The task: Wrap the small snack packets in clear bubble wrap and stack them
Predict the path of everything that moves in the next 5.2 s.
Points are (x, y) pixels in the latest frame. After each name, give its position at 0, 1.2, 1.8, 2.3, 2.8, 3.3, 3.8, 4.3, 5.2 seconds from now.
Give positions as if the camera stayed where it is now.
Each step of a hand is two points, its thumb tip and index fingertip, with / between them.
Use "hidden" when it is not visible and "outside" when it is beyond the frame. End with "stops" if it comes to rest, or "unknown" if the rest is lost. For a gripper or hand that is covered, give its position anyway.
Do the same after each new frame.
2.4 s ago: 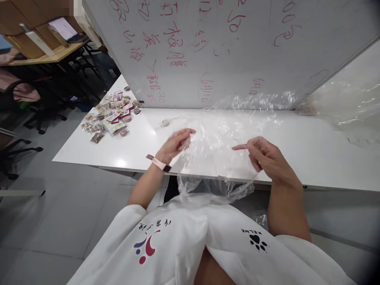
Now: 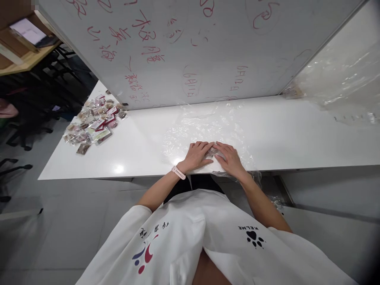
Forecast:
clear plastic wrap sheet: (208, 139) (195, 137) (196, 135) (199, 139) (204, 143) (206, 143) (218, 143) (209, 141) (198, 144)
small round brown snack packet: (211, 152) (206, 150) (205, 144) (205, 148) (205, 147) (200, 148) (207, 145) (209, 145) (198, 147)
left hand: (213, 160)/(216, 143) (192, 156)/(198, 151) (197, 148)/(197, 143) (198, 151)/(200, 145) (197, 143)/(191, 145) (193, 156)/(196, 158) (205, 149)/(208, 140) (203, 149)/(207, 146) (195, 146)/(193, 146)
right hand: (217, 154)/(212, 146) (221, 120)/(217, 115) (214, 142)/(209, 142) (210, 150)/(207, 143) (219, 141)/(220, 143) (205, 151)/(199, 145) (207, 151)/(201, 147) (218, 150)/(212, 144) (204, 146)/(204, 142)

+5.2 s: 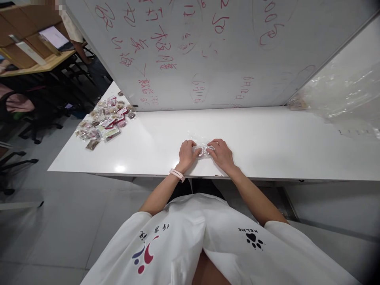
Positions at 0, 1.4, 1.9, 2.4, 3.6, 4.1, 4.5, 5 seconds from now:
clear plastic wrap sheet: (202, 148) (334, 100) (303, 97) (301, 114) stops
clear plastic wrap sheet: hidden hidden hidden hidden (228, 159) (181, 165) (180, 159) (211, 156)
left hand: (199, 149)/(197, 149) (199, 167)/(201, 154) (198, 167)/(201, 152) (198, 166)/(201, 153) (269, 190)/(274, 193) (192, 165)/(194, 151) unknown
right hand: (208, 150)/(208, 146) (337, 98)/(332, 95) (299, 96)/(304, 84) outside (194, 152)/(185, 149) (240, 199)/(239, 207) (183, 136)/(179, 127) (206, 140)/(201, 133)

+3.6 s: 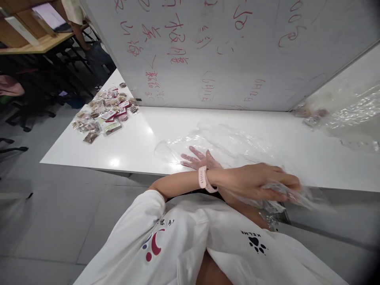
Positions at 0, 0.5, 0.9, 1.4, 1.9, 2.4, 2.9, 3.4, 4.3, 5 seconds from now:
clear plastic wrap sheet: (237, 162) (186, 165) (187, 159) (215, 157) (215, 155) (215, 155) (215, 155) (215, 155) (217, 153) (233, 151)
red and white snack packet: hidden hidden hidden hidden hidden hidden (155, 120) (198, 147) (209, 160) (209, 160)
red and white snack packet: hidden hidden hidden hidden hidden hidden (156, 120) (196, 146) (194, 147) (218, 159)
left hand: (287, 200)/(292, 203) (198, 166)/(200, 151) unknown
right hand: (202, 153)/(190, 149) (248, 204)/(245, 211) (193, 136)/(188, 126) (211, 140)/(206, 133) (211, 140)/(206, 133) (211, 141)/(206, 133) (210, 140)/(206, 133) (210, 139)/(206, 131) (251, 174)/(251, 171) (215, 164)/(215, 155)

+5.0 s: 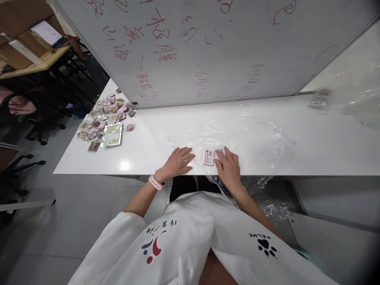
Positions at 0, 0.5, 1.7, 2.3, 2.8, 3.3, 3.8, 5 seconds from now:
clear plastic wrap sheet: (235, 144) (210, 139) (222, 138) (210, 134) (200, 134) (204, 135) (202, 136) (200, 141)
red and white snack packet: (209, 158) (209, 158) (213, 161) (214, 165) (211, 165) (214, 166) (207, 166) (214, 167)
left hand: (191, 166)/(195, 156) (186, 180)/(191, 171) (222, 152)/(224, 153) (210, 159)/(211, 158) (211, 174)/(211, 164) (210, 165)/(208, 167) (205, 171)/(204, 164) (209, 173)/(214, 165)
right hand: (216, 160)/(215, 151) (219, 149)/(212, 138) (229, 177)/(226, 165) (208, 145)/(207, 146) (203, 154)/(196, 148) (217, 174)/(214, 167) (211, 172)/(206, 166) (221, 159)/(217, 159)

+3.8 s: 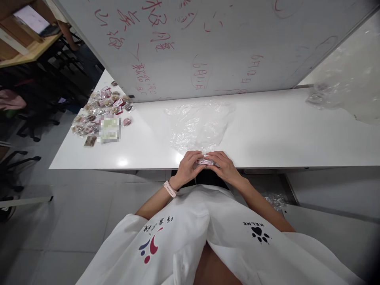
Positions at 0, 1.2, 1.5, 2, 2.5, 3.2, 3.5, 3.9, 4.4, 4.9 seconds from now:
clear plastic wrap sheet: (200, 131) (198, 135) (196, 140) (213, 136) (216, 134) (211, 138) (205, 138) (199, 139) (201, 137) (201, 144)
red and white snack packet: (205, 161) (212, 161) (210, 162) (210, 162) (214, 158) (208, 160) (210, 151) (204, 151) (202, 144) (204, 147)
left hand: (203, 165)/(203, 158) (207, 167)/(212, 159) (206, 165)/(213, 163) (205, 165)/(212, 159) (212, 155)/(211, 159) (209, 169)/(211, 155) (209, 144)/(205, 146) (205, 155)/(203, 146) (197, 141)/(199, 139) (205, 137)/(203, 136)
right hand: (209, 166)/(205, 160) (219, 153)/(215, 153) (183, 130)/(178, 122) (222, 114)/(220, 108) (211, 163)/(215, 146) (209, 164)/(212, 158) (215, 148)/(214, 147) (206, 153)/(204, 147) (199, 149)/(198, 139) (206, 137)/(204, 146)

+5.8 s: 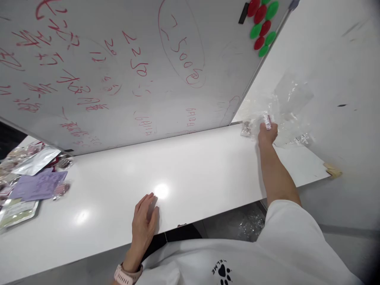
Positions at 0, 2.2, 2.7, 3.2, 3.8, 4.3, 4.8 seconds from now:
clear plastic wrap sheet: (267, 121) (242, 121) (242, 121) (242, 121) (242, 121) (242, 121) hidden
pile of clear plastic sheets: (288, 112) (285, 109) (288, 104) (293, 137) (146, 179) (156, 179) (174, 172)
right hand: (261, 125)/(264, 124) (250, 117)/(279, 112) (271, 118)/(271, 115) (245, 144)/(247, 143) (180, 198)/(178, 193) (244, 130)/(248, 127) (234, 127)/(235, 123)

